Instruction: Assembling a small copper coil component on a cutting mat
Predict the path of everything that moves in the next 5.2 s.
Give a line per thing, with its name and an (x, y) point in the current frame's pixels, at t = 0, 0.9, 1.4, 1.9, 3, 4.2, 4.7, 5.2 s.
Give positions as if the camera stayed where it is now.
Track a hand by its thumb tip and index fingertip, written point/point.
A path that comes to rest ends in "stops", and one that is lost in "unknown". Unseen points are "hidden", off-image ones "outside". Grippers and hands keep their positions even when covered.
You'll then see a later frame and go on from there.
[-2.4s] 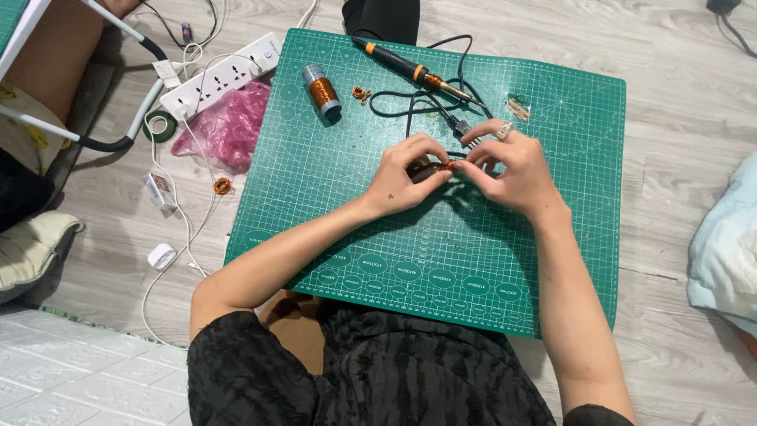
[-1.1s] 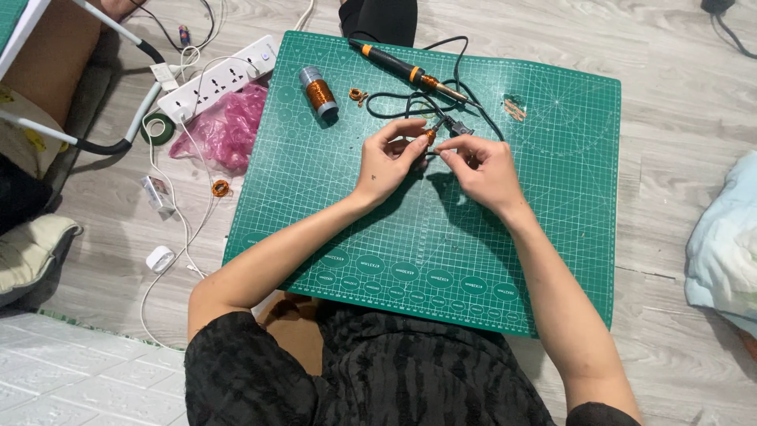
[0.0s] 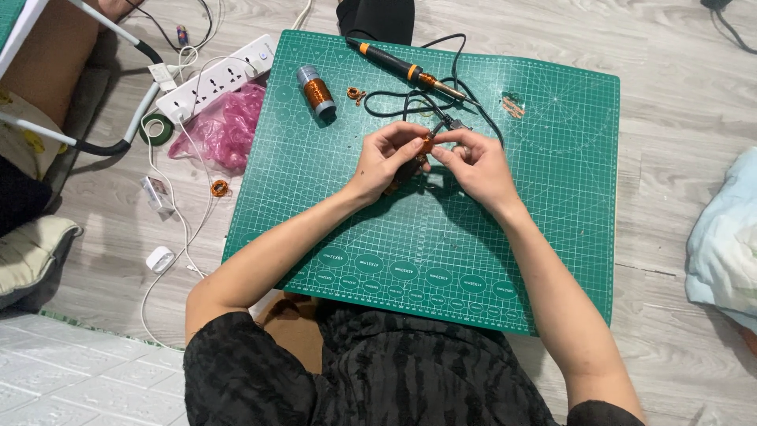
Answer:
left hand: (424, 140)/(431, 129) (427, 156)/(425, 139) (426, 155)/(410, 127) (421, 142)/(411, 127) (435, 162)/(427, 133) (433, 146)/(435, 136) (426, 143)/(431, 161) (404, 123)/(419, 149)

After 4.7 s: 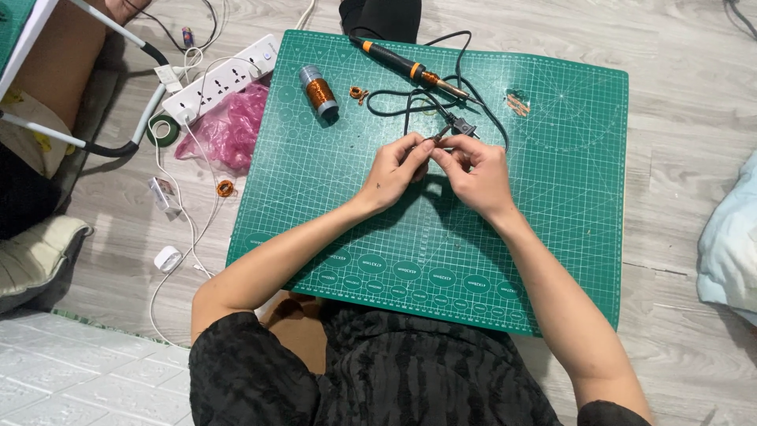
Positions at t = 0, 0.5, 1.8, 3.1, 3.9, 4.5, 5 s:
motor armature with copper windings: (418, 157) (405, 152) (386, 145) stops
left hand: (428, 142)/(433, 160) (406, 122)/(422, 148) (381, 103)/(398, 124) (377, 103)/(394, 124) (376, 104)/(395, 123) (388, 108)/(403, 130) (385, 105)/(401, 126)
right hand: (435, 151)/(432, 149) (441, 143)/(435, 152) (411, 185)/(408, 177) (439, 151)/(450, 120) (408, 183)/(409, 187) (459, 151)/(451, 161) (411, 172)/(407, 173)

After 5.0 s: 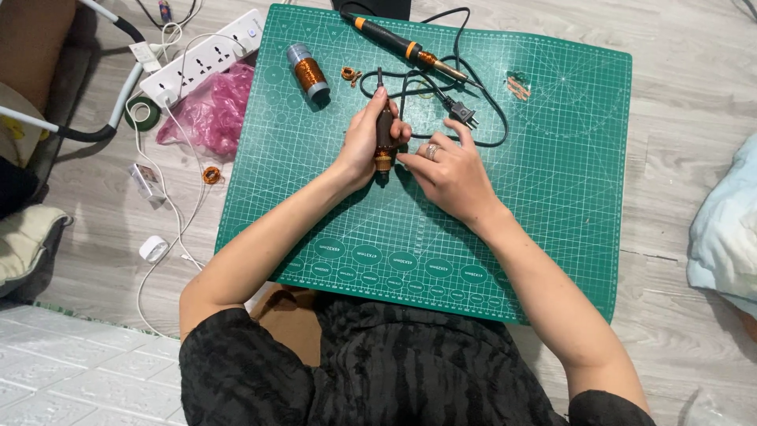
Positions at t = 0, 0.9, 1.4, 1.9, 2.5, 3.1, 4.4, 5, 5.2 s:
right hand: (407, 159)/(404, 160) (427, 160)/(417, 168) (452, 142)/(445, 147) (407, 169)/(412, 166) (406, 170)/(409, 161) (413, 163)/(409, 167) (387, 186)/(385, 184) (418, 143)/(417, 145) (452, 121)/(447, 122)

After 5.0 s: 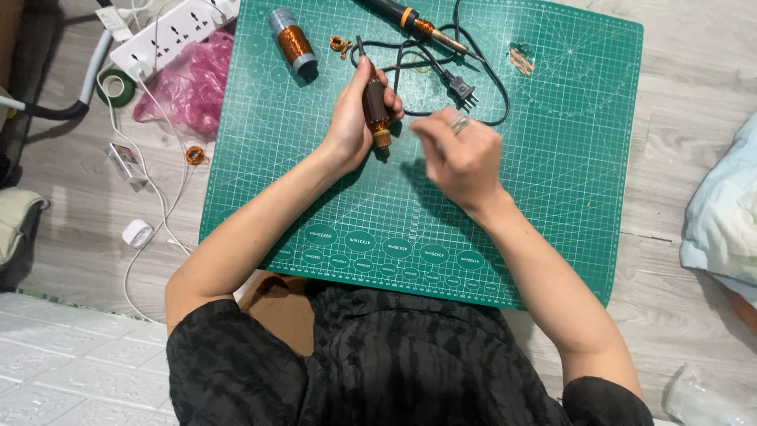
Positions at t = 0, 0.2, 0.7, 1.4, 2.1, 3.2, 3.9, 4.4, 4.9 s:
motor armature with copper windings: (375, 104) (377, 105) (367, 102) (389, 114) (389, 112) (418, 145) (425, 160) (415, 132) (416, 136)
left hand: (365, 59)/(386, 82) (371, 58)/(388, 86) (352, 54)/(377, 78) (385, 73)/(403, 95) (395, 83)/(403, 105) (437, 143)/(440, 142) (451, 170)/(451, 142) (439, 134)/(433, 122) (440, 139)/(435, 124)
right hand: (416, 123)/(415, 125) (453, 98)/(447, 99) (470, 111)/(486, 136) (503, 95)/(522, 55) (492, 80)/(501, 64) (450, 120)/(444, 121) (457, 115)/(465, 121) (454, 121)/(450, 123) (461, 131)/(447, 129)

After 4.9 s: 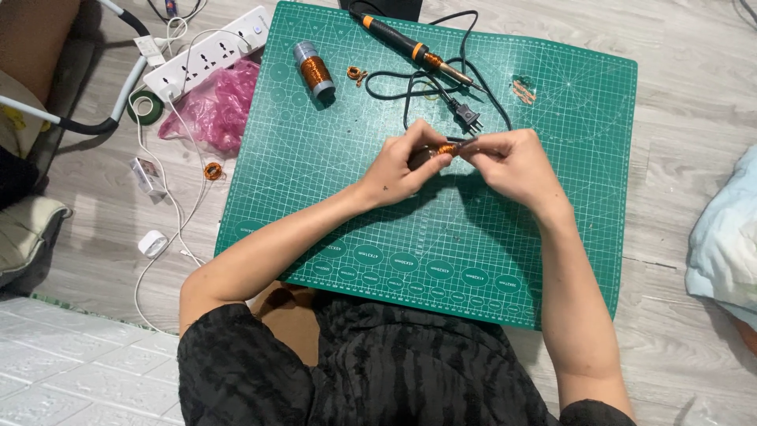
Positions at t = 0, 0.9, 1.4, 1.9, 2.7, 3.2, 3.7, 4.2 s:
motor armature with copper windings: (425, 156) (431, 176) (428, 168) (415, 145) (416, 153) (422, 166) (424, 176) (423, 181)
left hand: (447, 160)/(442, 145) (455, 187)/(456, 146) (454, 179)/(449, 159) (445, 147)/(429, 127) (443, 152)/(441, 137) (453, 171)/(452, 156) (452, 183)/(455, 160) (452, 195)/(452, 152)
right hand: (466, 152)/(454, 151) (454, 145)/(466, 152) (455, 146)/(471, 153) (461, 141)/(458, 150) (461, 156)/(449, 160) (466, 161)/(446, 152) (453, 147)/(457, 148) (444, 154)/(475, 149)

